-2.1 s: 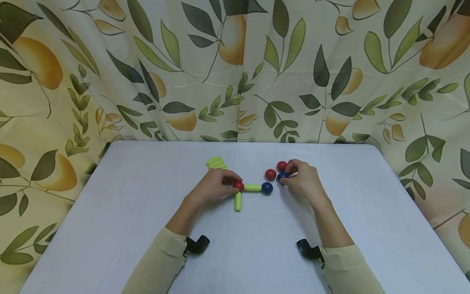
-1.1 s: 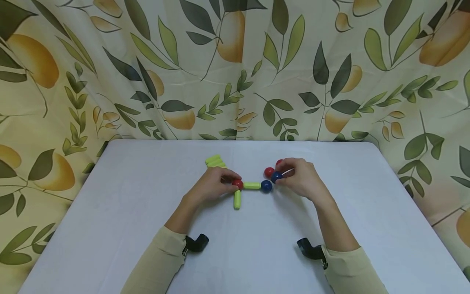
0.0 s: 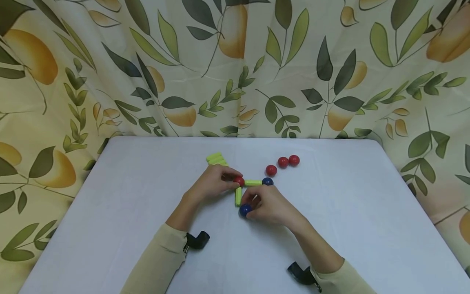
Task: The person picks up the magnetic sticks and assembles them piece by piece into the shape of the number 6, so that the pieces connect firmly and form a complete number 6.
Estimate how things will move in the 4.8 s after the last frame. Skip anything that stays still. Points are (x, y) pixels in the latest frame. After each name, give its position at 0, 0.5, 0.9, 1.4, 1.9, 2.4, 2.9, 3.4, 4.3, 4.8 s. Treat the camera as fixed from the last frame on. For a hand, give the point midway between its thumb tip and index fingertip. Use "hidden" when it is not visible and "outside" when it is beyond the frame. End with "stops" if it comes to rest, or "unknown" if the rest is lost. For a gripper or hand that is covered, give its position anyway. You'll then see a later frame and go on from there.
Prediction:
right hand: (253, 210) (250, 212) (247, 211) (245, 211) (243, 210) (245, 210) (257, 197) (276, 177) (276, 182) (276, 182)

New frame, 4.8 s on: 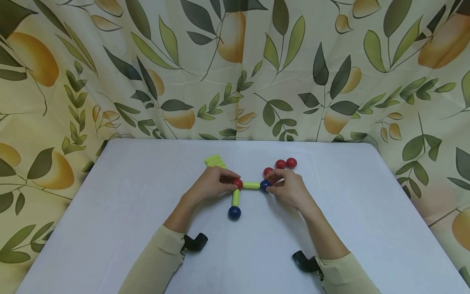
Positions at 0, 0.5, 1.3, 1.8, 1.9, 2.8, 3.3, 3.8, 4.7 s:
lime green magnetic stick: hidden hidden (219, 172) (220, 172) (220, 172) (221, 172) (221, 174) (221, 178) (236, 209)
left hand: (247, 183) (239, 173) (231, 172) (230, 172) (230, 171) (231, 172) (231, 175) (233, 178) (246, 204)

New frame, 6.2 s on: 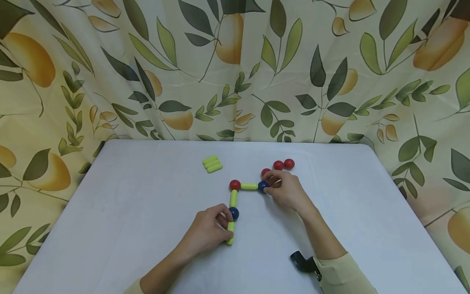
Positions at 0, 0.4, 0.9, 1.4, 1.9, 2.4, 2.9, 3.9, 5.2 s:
left hand: (240, 229) (241, 229) (240, 228) (240, 228) (241, 228) (241, 228) (242, 227) (245, 185) (246, 186)

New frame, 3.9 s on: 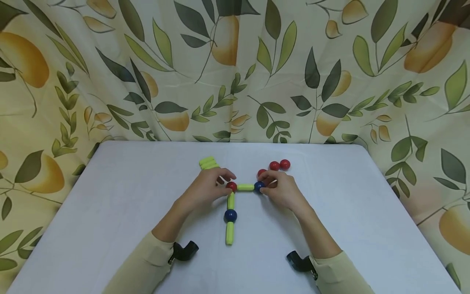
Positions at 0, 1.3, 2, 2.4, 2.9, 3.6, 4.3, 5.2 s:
right hand: (267, 185) (267, 185) (270, 183) (273, 177) stops

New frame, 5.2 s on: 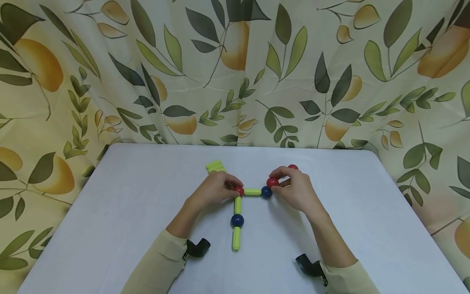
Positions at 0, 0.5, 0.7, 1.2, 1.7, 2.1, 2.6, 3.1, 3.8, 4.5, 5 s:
red magnetic ball: (272, 183) (264, 190) (261, 198) (254, 221) (249, 239) (246, 249) (242, 257) (235, 256) stops
right hand: (278, 182) (271, 190) (267, 198) (260, 222) (255, 239) (253, 250) (248, 254) (244, 255) (244, 256) (255, 228) (275, 184)

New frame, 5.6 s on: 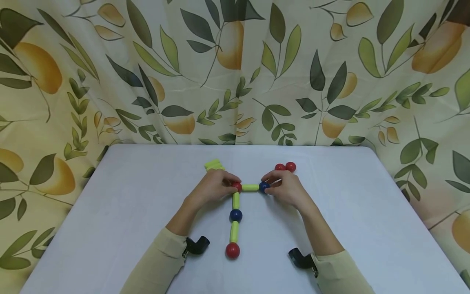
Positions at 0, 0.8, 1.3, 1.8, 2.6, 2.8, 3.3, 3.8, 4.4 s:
lime green magnetic stick: (217, 168) (217, 168) (217, 168) (217, 173) (218, 174) (218, 174) (218, 177) (219, 178) (225, 182)
left hand: (247, 186) (244, 181) (229, 173) (228, 173) (229, 175) (229, 175) (229, 177) (231, 179) (238, 181)

